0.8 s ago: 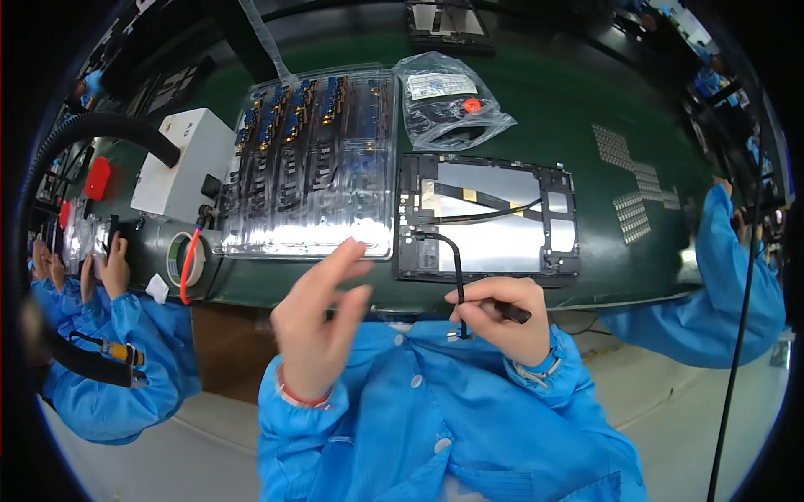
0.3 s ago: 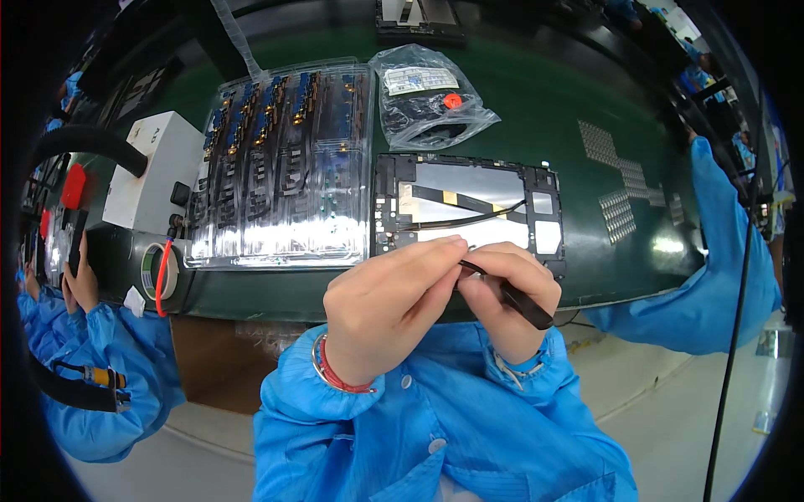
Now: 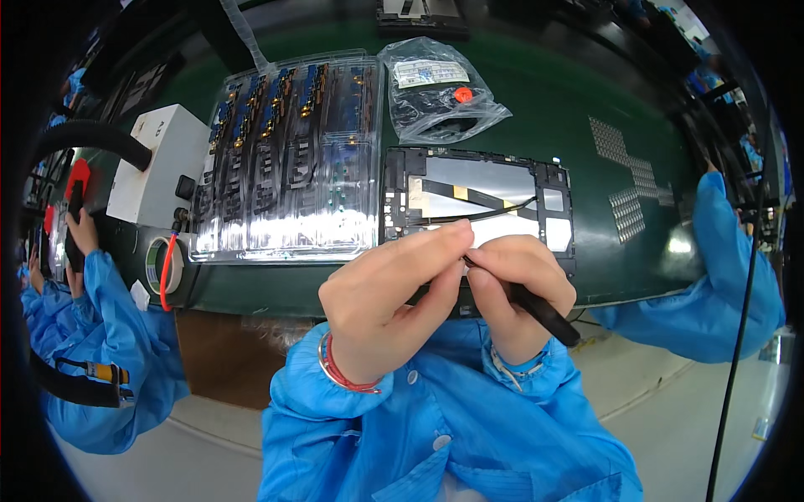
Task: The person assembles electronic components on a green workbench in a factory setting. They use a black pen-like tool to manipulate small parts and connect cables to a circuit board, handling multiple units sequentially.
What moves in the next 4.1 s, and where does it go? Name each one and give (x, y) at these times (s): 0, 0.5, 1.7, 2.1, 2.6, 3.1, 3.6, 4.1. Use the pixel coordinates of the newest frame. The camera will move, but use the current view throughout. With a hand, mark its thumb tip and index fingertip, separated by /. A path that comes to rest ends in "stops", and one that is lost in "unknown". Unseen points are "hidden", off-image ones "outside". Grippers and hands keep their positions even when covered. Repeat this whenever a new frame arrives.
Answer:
black tweezers: (528, 302) (497, 368) (615, 270) (530, 174) (498, 203) (591, 191) (589, 211) (581, 201)
black flex cable with small board: (465, 261) (449, 284) hidden hidden hidden (514, 172) (536, 187) (517, 181)
left hand: (451, 262)/(460, 230) (431, 284)/(432, 271) (348, 257)/(337, 188) (386, 250)/(380, 176) (451, 175)/(462, 110) (472, 186)/(492, 125) (471, 192)/(490, 159) (474, 192)/(486, 174)
right hand: (460, 272)/(470, 249) (442, 304)/(453, 289) (574, 243)/(571, 228) (520, 156)/(516, 144) (504, 183)/(497, 163) (564, 172)/(560, 151) (571, 201)/(574, 187) (563, 192)/(565, 170)

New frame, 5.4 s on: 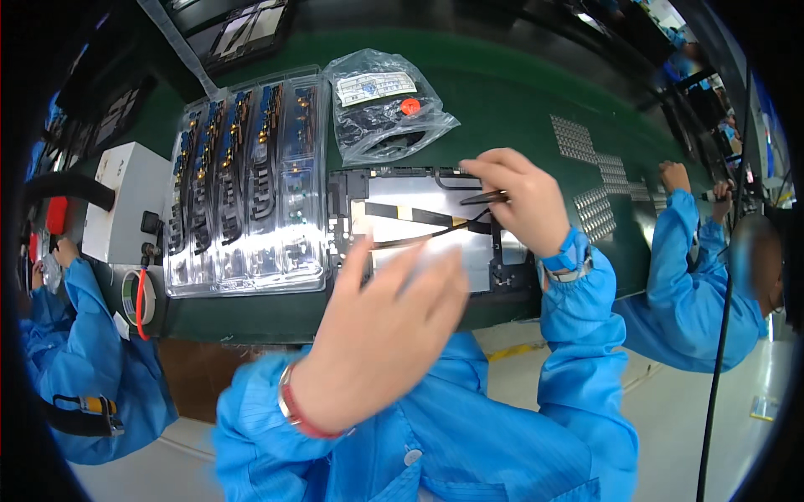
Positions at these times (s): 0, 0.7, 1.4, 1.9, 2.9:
tablet with open back: (433, 232) (434, 260) (620, 290) (525, 273) (541, 359)
black tweezers: (490, 197) (469, 220) hidden hidden (678, 329)
black flex cable with small board: (460, 188) (455, 215) hidden hidden hidden
left hand: (427, 313)/(439, 302) (398, 338)/(425, 316) (535, 356)/(583, 304) (500, 342)/(544, 333) (498, 430)/(542, 435)
right hand: (493, 192)/(470, 164) (477, 207)/(451, 190) (571, 198)/(577, 150) (573, 251)/(585, 231) (615, 321)/(667, 311)

